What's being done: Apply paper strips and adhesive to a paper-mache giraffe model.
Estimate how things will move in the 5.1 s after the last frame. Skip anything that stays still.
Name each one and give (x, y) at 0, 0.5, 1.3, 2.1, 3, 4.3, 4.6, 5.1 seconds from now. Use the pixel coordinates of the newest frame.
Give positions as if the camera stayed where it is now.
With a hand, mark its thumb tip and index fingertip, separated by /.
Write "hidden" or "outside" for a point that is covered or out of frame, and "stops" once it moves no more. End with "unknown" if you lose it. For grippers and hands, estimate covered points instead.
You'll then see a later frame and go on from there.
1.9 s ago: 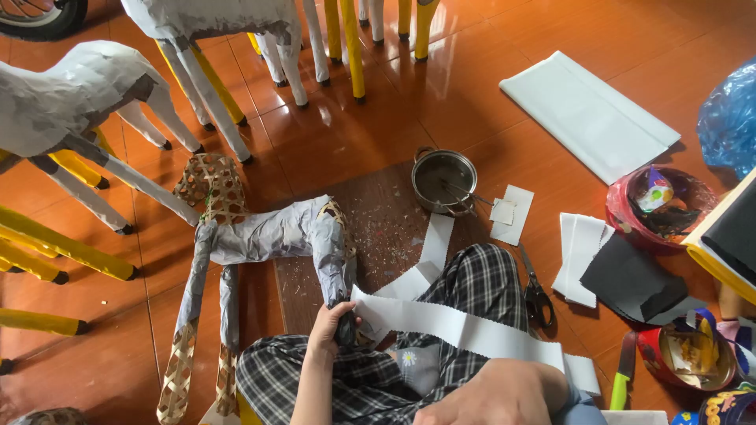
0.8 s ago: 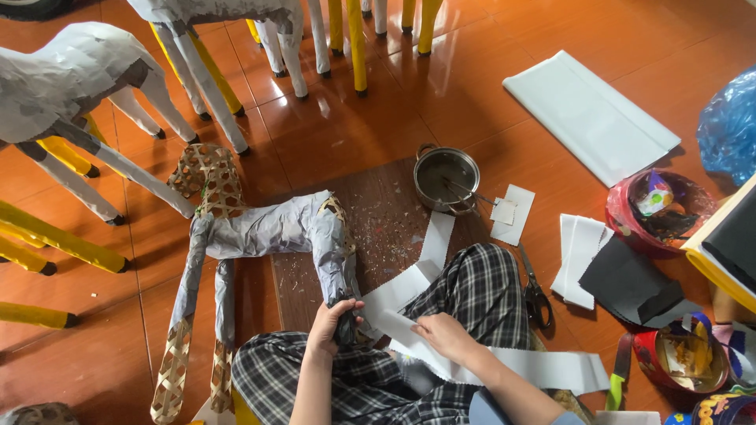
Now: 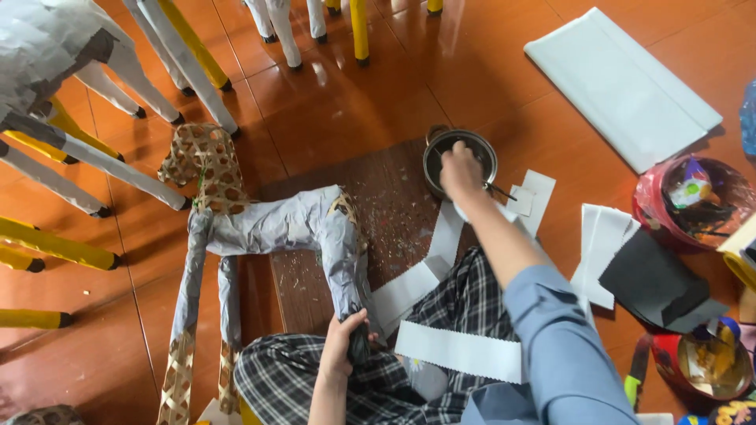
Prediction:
paper-mache giraffe model: (274, 224) (272, 223) (278, 236) (277, 228) (277, 228) (283, 233) (286, 234) (289, 237)
long white paper strip: (520, 230) (517, 251) (482, 330) (459, 309) (458, 298) (481, 286) (498, 296) (499, 310)
left hand: (363, 311)/(360, 311) (359, 298)/(359, 305) (310, 315)/(331, 300) (342, 319)/(347, 321) (349, 322)/(346, 311) (379, 325)/(376, 319) (383, 326)/(381, 321) (379, 327)/(381, 314)
right hand: (447, 168)/(449, 164) (428, 182)/(427, 180) (357, 346)/(340, 335) (397, 327)/(401, 349) (383, 315)/(381, 314) (592, 249)/(590, 241) (621, 268)/(672, 269) (364, 323)/(382, 296)

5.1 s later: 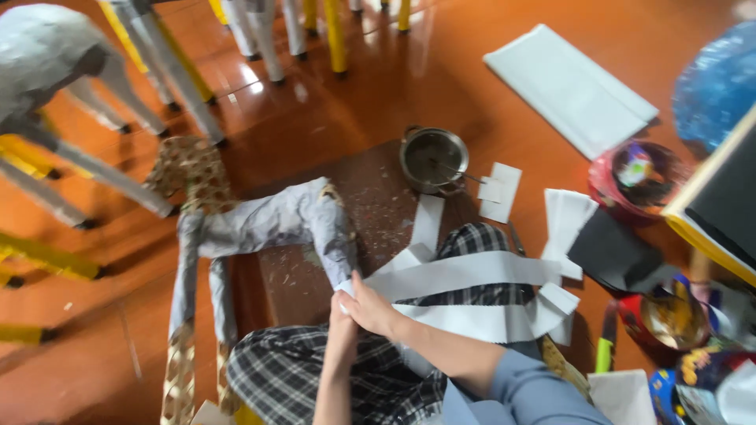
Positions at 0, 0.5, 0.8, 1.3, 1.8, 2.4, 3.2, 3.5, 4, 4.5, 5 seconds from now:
paper-mache giraffe model: (266, 221) (262, 225) (274, 215) (253, 235) (242, 229) (252, 230) (262, 232) (260, 222) (254, 226) (244, 243) (245, 227)
long white paper strip: (461, 272) (321, 310) (289, 301) (413, 235) (381, 266) (414, 250) (291, 288) (270, 224) (383, 257) (398, 251) (357, 259)
left hand: (354, 296)/(356, 287) (351, 304)/(319, 290) (263, 296)/(219, 300) (392, 289)/(382, 255) (348, 290)/(332, 279) (351, 288)/(335, 278) (291, 295)/(239, 295) (329, 235)/(336, 221) (348, 276)/(342, 269) (347, 285)/(336, 276) (335, 282)/(312, 269)
right hand: (339, 292)/(355, 270) (333, 298)/(332, 299) (337, 291)/(343, 274) (391, 274)/(383, 267) (419, 232)/(416, 228) (380, 270)/(378, 272) (331, 269)/(320, 278) (350, 271)/(356, 258) (362, 261)/(357, 263) (504, 194)/(503, 191) (319, 274)/(323, 282)

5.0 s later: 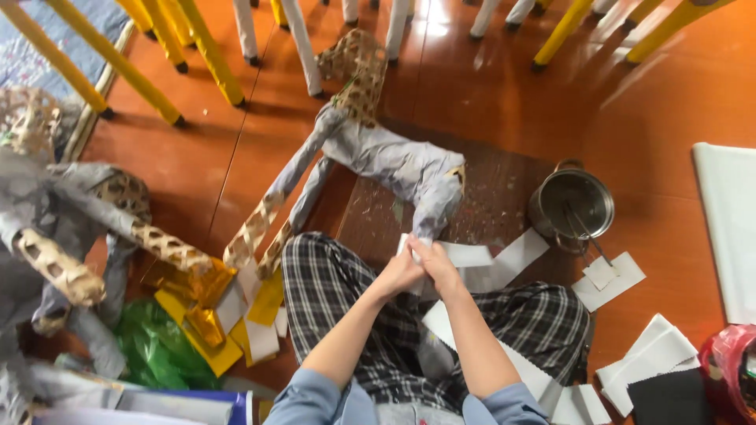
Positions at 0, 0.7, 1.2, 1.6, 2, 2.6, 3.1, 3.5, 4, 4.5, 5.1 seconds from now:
paper-mache giraffe model: (390, 159) (402, 154) (395, 149) (372, 155) (372, 159) (401, 145) (394, 160) stops
long white paper strip: (455, 254) (385, 179) (483, 233) (486, 237) (452, 243) (410, 220) (441, 207) (442, 207) (425, 252) (424, 226) (424, 222)
thin glue stick: hidden hidden hidden hidden hidden hidden hidden (589, 228) (522, 237) (450, 234) (454, 233)
left hand: (427, 260)/(411, 232) (423, 200)/(410, 182) (441, 242)/(417, 208) (439, 247)/(410, 215) (427, 251)/(396, 217) (442, 250)/(420, 212) (435, 216)/(432, 182) (440, 221)/(441, 193) (435, 206)/(435, 194) (418, 210)/(422, 192) (423, 224)/(423, 192)
right hand: (413, 240)/(409, 248) (425, 240)/(456, 225) (455, 238)/(449, 242) (508, 238)/(513, 227) (500, 246)/(500, 245) (444, 204)/(421, 207) (493, 226)/(502, 216) (576, 250)/(579, 239) (528, 249)/(516, 247) (473, 269)/(469, 249) (489, 272)/(483, 255)

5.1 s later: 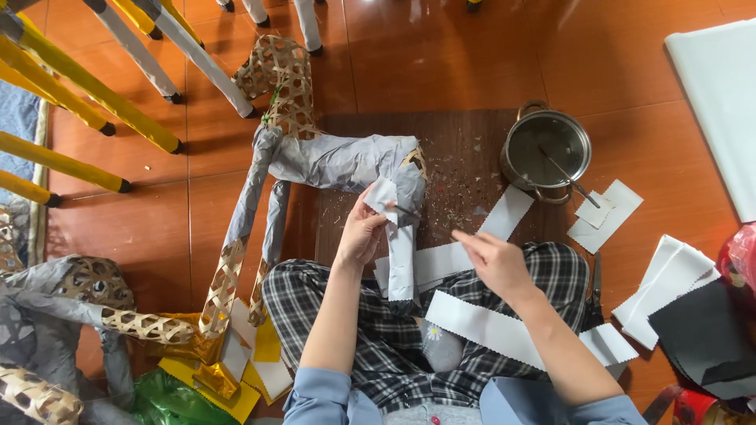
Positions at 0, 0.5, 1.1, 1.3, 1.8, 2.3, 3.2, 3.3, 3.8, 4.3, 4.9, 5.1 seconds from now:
paper-mache giraffe model: (337, 161) (337, 161) (337, 161) (338, 153) (334, 152) (332, 150) (334, 157) (335, 163) (363, 132) (380, 142) (403, 139) (407, 127)
long white paper strip: (390, 213) (395, 220) (401, 206) (400, 203) (398, 206) (396, 203) (491, 165) stops
thin glue stick: (419, 217) (546, 165) (540, 179) stops
left hand: (387, 216)/(379, 183) (393, 211)/(378, 175) (380, 195)/(380, 175) (409, 230)/(375, 199) (409, 239)/(378, 210) (409, 238)/(378, 208) (206, 294)/(178, 291) (201, 304)/(180, 299) (259, 268)/(262, 254) (262, 277)/(263, 259) (312, 268)/(309, 247) (324, 257)/(319, 237)
right hand: (462, 248)/(450, 233) (564, 193)/(558, 182) (415, 184)/(420, 190) (419, 180)/(423, 186) (416, 183)/(422, 185) (423, 162)/(431, 147) (415, 245)/(418, 230) (402, 271)/(406, 252) (450, 229)/(448, 210) (459, 259)/(457, 236) (497, 249)/(495, 227) (511, 231)/(510, 211)

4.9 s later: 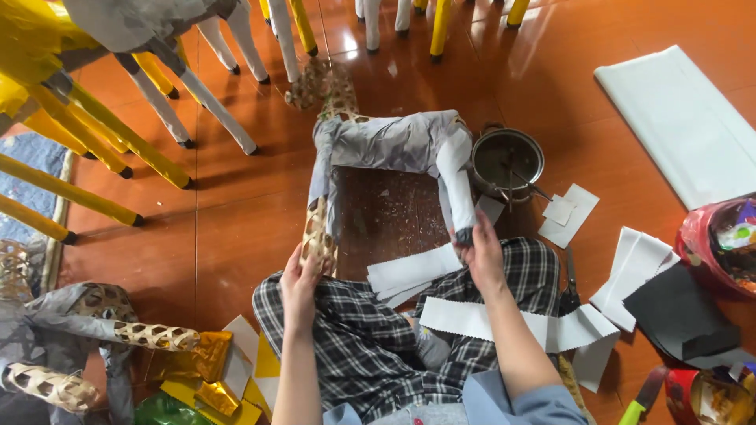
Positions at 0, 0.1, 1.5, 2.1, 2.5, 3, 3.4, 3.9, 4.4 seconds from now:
paper-mache giraffe model: (384, 142) (387, 132) (381, 126) stops
black paper square: (715, 349) (715, 349) (705, 289) (404, 277) (416, 289) (414, 298) (412, 313) (416, 336) (390, 308)
creased black paper sheet: hidden hidden (728, 286) (412, 289) (424, 304) (420, 321) (426, 344) (430, 357) (437, 329)
left hand: (312, 255)/(308, 241) (322, 244)/(317, 230) (294, 283)/(309, 277) (391, 292)/(404, 282) (389, 290)/(393, 279) (394, 295)/(399, 289) (404, 312)/(412, 304) (406, 318)/(411, 310) (382, 284)/(383, 277)
right hand: (476, 225)/(473, 209) (486, 208)/(485, 194) (716, 304)/(728, 315) (419, 307)/(427, 300) (451, 288)/(456, 279) (429, 309)/(428, 273) (419, 303)/(420, 277) (416, 310)/(404, 306) (448, 295)/(439, 292)

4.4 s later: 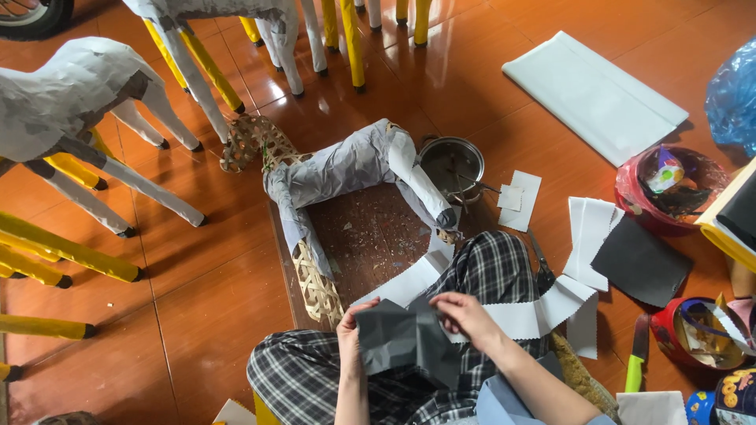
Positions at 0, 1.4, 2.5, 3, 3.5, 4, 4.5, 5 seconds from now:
black paper square: (387, 336) (433, 260) (412, 281) (412, 278) (395, 301) (376, 317) (373, 316) (353, 324)
creased black paper sheet: (437, 342) (490, 244) (642, 296) stops
left hand: (374, 314)/(373, 307) (418, 289)/(427, 292) (392, 290)/(407, 290) (393, 312)/(378, 290) (374, 313)/(379, 308) (347, 326)/(367, 319) (337, 327)/(354, 318) (328, 337)/(344, 323)
right hand: (439, 307)/(430, 306) (489, 264)/(500, 254) (441, 326)/(435, 276) (436, 285)/(434, 286) (425, 298)/(429, 275) (405, 306)/(397, 293) (404, 303)/(398, 291) (402, 321)/(386, 279)

